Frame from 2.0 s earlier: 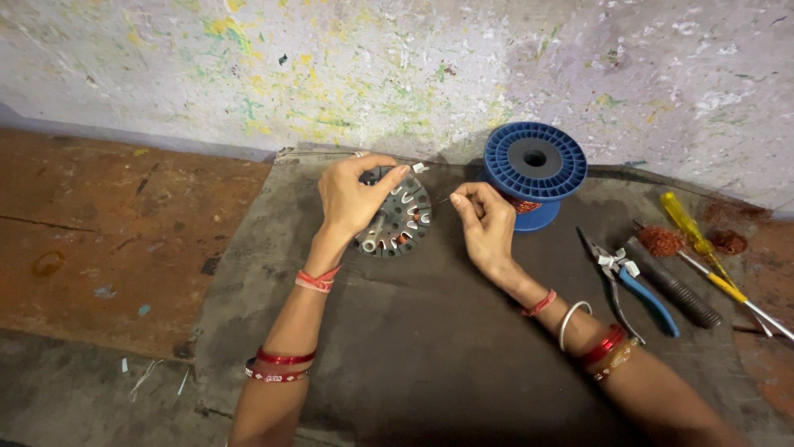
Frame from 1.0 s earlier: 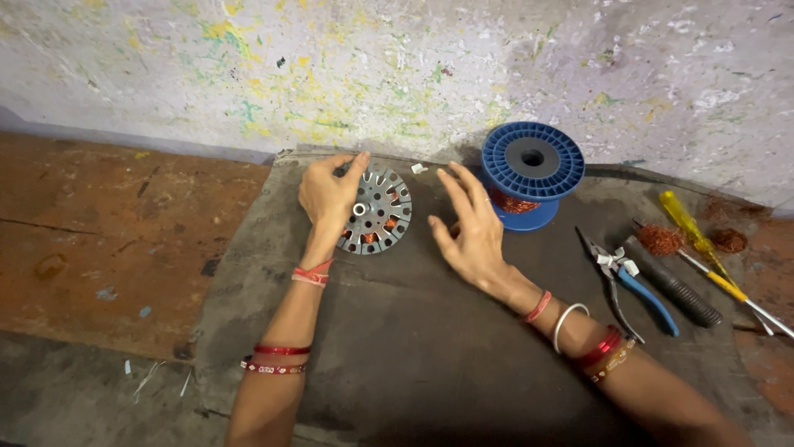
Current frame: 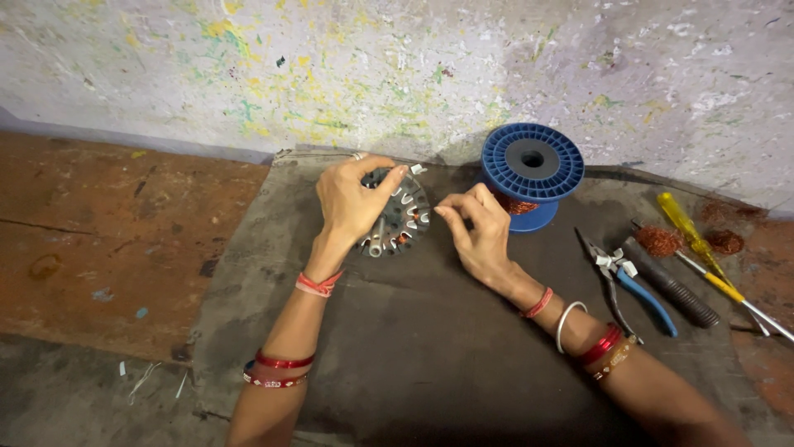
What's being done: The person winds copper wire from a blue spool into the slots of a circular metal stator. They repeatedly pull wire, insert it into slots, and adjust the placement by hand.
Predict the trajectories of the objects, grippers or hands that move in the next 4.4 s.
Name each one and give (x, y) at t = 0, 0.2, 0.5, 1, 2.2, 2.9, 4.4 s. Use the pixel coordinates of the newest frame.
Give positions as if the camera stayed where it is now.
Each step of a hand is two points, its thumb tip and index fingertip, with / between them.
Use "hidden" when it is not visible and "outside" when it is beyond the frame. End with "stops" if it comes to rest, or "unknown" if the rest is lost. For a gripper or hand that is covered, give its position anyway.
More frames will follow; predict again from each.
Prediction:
round slotted metal stator: (391, 214) (391, 216) (381, 214) (371, 212) (385, 212) (390, 213) (380, 212)
left hand: (403, 170)/(392, 166) (404, 171)/(394, 166) (382, 159)/(371, 158) (365, 156)/(350, 159) (388, 161)/(380, 160) (398, 166)/(390, 162) (379, 159)/(370, 158)
right hand: (439, 207)/(445, 204) (444, 202)/(449, 201) (437, 213)/(444, 211) (454, 198)/(453, 193) (476, 194)/(443, 201) (444, 206)/(440, 203) (434, 218)/(440, 217)

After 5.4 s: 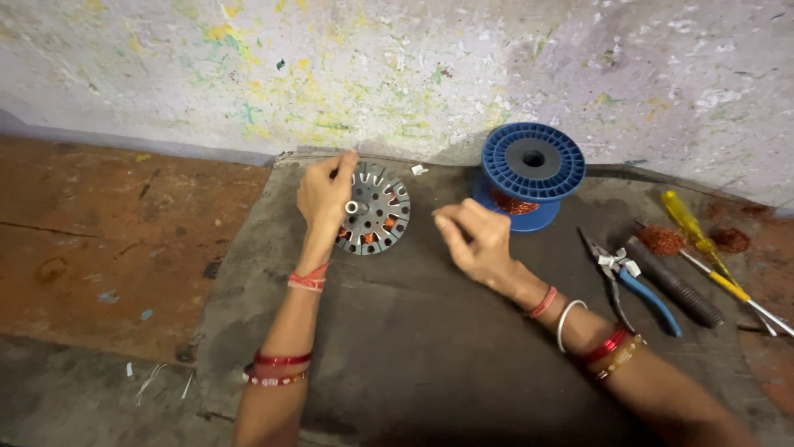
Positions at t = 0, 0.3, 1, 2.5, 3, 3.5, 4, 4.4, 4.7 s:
blue spool of copper wire: (530, 174) (530, 174) (530, 174) (550, 185) (543, 184) (543, 182) (542, 180) (539, 180) (527, 178)
left hand: (353, 149)/(347, 153) (342, 156)/(346, 149) (476, 244)/(481, 256) (482, 270)/(489, 273) (473, 257)/(478, 257) (466, 242)/(467, 243) (449, 241)/(469, 227) (448, 229)/(465, 216) (444, 229)/(465, 215)
right hand: (438, 218)/(439, 212) (418, 279)/(404, 272) (475, 265)/(462, 257) (497, 180)/(534, 153) (504, 173)/(546, 144) (523, 195)/(542, 132) (529, 209)/(531, 137) (514, 203)/(524, 147) (501, 193)/(516, 151)

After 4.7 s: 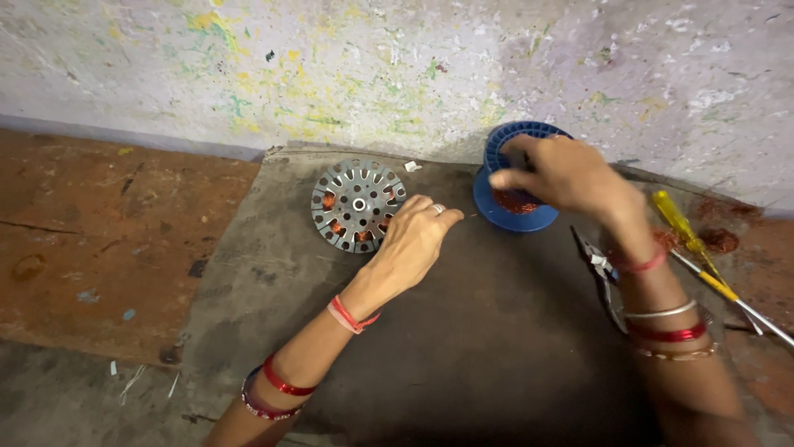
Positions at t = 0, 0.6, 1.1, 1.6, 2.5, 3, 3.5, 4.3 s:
thin copper wire strand: (471, 215) (472, 212) hidden hidden (413, 202) (411, 204) (409, 207) hidden
left hand: (438, 227)/(459, 213) (430, 232)/(460, 209) (386, 175)/(394, 149) (362, 158)/(349, 157) (370, 153)/(363, 160) (357, 152)/(353, 158) (357, 155)/(354, 156) (374, 160)/(363, 159)
right hand: (495, 191)/(512, 148) (492, 213)/(489, 138) (502, 204)/(499, 154) (412, 203)/(405, 181) (425, 203)/(421, 200) (421, 211)/(418, 187) (420, 207)/(423, 201) (436, 199)/(427, 171)

